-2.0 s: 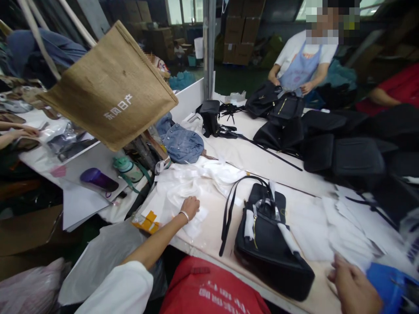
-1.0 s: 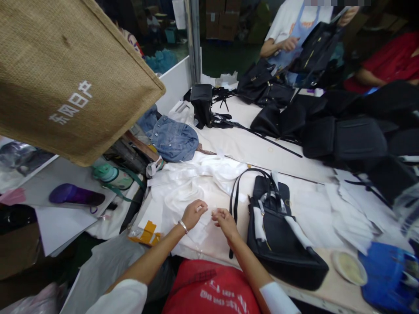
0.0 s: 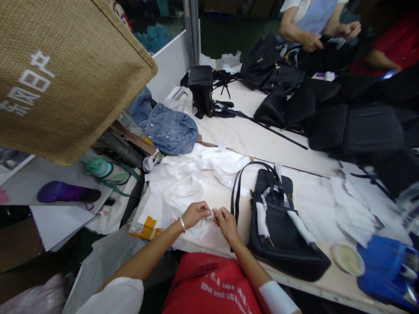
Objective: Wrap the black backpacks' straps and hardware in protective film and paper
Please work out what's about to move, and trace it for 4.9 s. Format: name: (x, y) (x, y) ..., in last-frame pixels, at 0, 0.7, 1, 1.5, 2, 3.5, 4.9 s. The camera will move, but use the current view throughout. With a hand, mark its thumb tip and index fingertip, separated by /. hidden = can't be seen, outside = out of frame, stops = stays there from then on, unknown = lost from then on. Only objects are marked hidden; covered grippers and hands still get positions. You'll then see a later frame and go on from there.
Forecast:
clear plastic film sleeve: (209, 217) (202, 221) (204, 220) (200, 218) (210, 216) (212, 217) (208, 218)
left hand: (211, 213)/(209, 214) (202, 216)/(201, 218) (196, 214)/(196, 217) (193, 209)/(192, 213) (209, 214)/(208, 216) (212, 211)/(212, 214) (208, 211)/(208, 212)
right hand: (216, 210)/(216, 217) (209, 218)/(209, 223) (215, 214)/(218, 212) (213, 210)/(214, 211) (214, 209)/(215, 215) (219, 210)/(219, 219) (229, 219)/(227, 220)

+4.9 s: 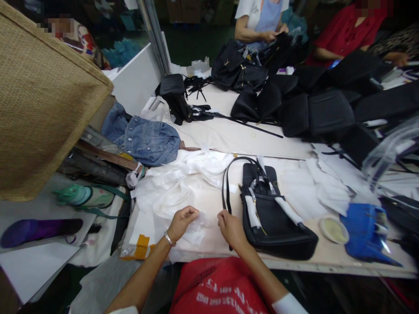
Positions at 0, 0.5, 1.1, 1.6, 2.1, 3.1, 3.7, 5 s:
clear plastic film sleeve: (198, 222) (196, 222) (196, 223) (197, 222) (200, 221) (206, 221) (210, 222) (205, 223)
left hand: (197, 215)/(198, 216) (193, 216)/(194, 216) (192, 217)/(193, 219) (194, 216)/(195, 217) (197, 216)/(198, 217) (207, 223)/(207, 224) (211, 220)/(212, 223) (202, 219)/(202, 221)
right hand: (220, 219)/(219, 219) (230, 224)/(226, 217) (218, 218)/(222, 219) (213, 211)/(216, 213) (211, 213)/(214, 214) (218, 210)/(222, 211) (218, 212)/(216, 209) (218, 210)/(220, 209)

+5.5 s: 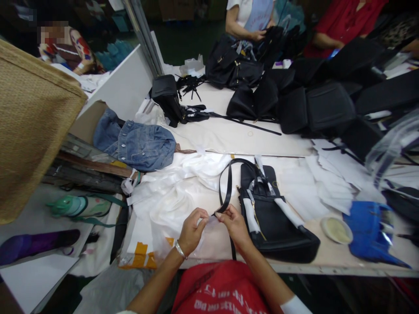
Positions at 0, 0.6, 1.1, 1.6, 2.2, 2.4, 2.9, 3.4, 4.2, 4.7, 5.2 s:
black backpack with long straps: (272, 216) (275, 215) (274, 215) (274, 217) (271, 224) (272, 229) (273, 228) (274, 228) (275, 224) (274, 221) (272, 218)
clear plastic film sleeve: (209, 224) (214, 222) (212, 220) (202, 227) (195, 234) (196, 233) (198, 233) (199, 232) (209, 232) stops
left hand: (207, 219)/(210, 222) (211, 217)/(213, 221) (211, 214)/(212, 218) (198, 215)/(198, 218) (192, 224)/(194, 226) (194, 225)/(196, 227) (195, 225)/(197, 228) (196, 225)/(199, 227) (208, 227)/(210, 231) (210, 227)/(212, 231) (205, 223)/(206, 228)
right hand: (219, 215)/(220, 212) (226, 210)/(223, 207) (219, 211)/(217, 211) (224, 226)/(222, 221) (220, 232)/(223, 229) (226, 219)/(228, 219) (227, 216)/(228, 216) (226, 217)/(227, 218) (221, 223)/(221, 224) (219, 227)/(217, 227) (212, 225)/(217, 230)

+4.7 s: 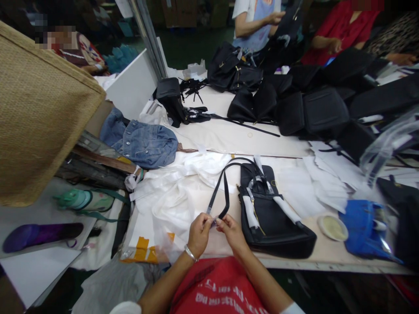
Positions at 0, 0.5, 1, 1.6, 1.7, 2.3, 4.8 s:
black backpack with long straps: (272, 214) (270, 212) (270, 211) (265, 210) (265, 209) (262, 210) (313, 249)
clear plastic film sleeve: (213, 223) (210, 225) (206, 221) (203, 224) (203, 223) (206, 218) outside
left hand: (211, 220)/(213, 224) (206, 217)/(207, 222) (204, 213)/(206, 213) (212, 211)/(213, 212) (213, 212)/(214, 212) (207, 210)/(208, 212) unknown
right hand: (219, 219)/(218, 220) (213, 219)/(217, 224) (210, 213)/(212, 214) (214, 212)/(214, 209) (214, 212)/(214, 209) (209, 214)/(210, 211) (263, 268)/(251, 252)

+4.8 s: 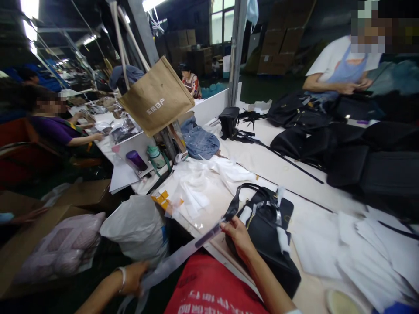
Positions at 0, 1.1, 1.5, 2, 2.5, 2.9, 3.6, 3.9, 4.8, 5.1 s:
black backpack with long straps: (267, 237) (256, 219) (263, 224) (267, 224) (275, 228) (274, 227) (268, 223) (265, 219) (267, 225) (269, 219)
clear plastic film sleeve: (180, 256) (203, 221) (209, 215) (208, 214) (213, 213) (210, 209) (213, 205) (211, 205) (222, 202) (226, 201)
right hand: (223, 223)/(223, 215) (223, 204)/(223, 205) (221, 207)/(221, 208) (229, 198)/(229, 199) (230, 202)/(229, 207) (220, 204)/(220, 209) (223, 200)/(222, 203) (231, 193)/(230, 196) (238, 197)/(237, 198) (232, 195)/(230, 197)

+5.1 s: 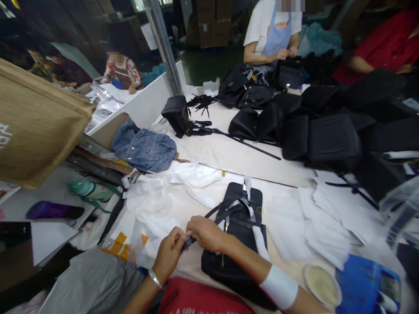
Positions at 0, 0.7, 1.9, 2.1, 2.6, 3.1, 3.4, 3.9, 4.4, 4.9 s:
black backpack with long straps: (240, 244) (241, 243) (244, 235) (246, 234) (243, 232) (245, 235) (248, 235) (251, 235) (253, 234) (255, 233)
clear plastic film sleeve: (185, 244) (194, 234) (206, 232) (209, 231) (212, 228) (217, 219) (218, 219) (211, 236) (214, 235) (218, 232)
left hand: (187, 235)/(186, 242) (195, 226)/(194, 233) (207, 223)/(205, 230) (210, 223)/(207, 229) (212, 220)/(211, 226) (216, 213)/(215, 219) (222, 208)/(221, 213) (234, 206)/(234, 209) (242, 208)/(240, 210) (246, 205)/(244, 207)
right hand: (192, 230)/(192, 230) (211, 216)/(212, 218) (218, 228)/(217, 223) (219, 227)/(218, 226) (220, 222)/(218, 221) (230, 211)/(225, 211) (238, 209)/(233, 205) (246, 208)/(242, 208) (251, 209)/(248, 208) (253, 211)/(253, 210)

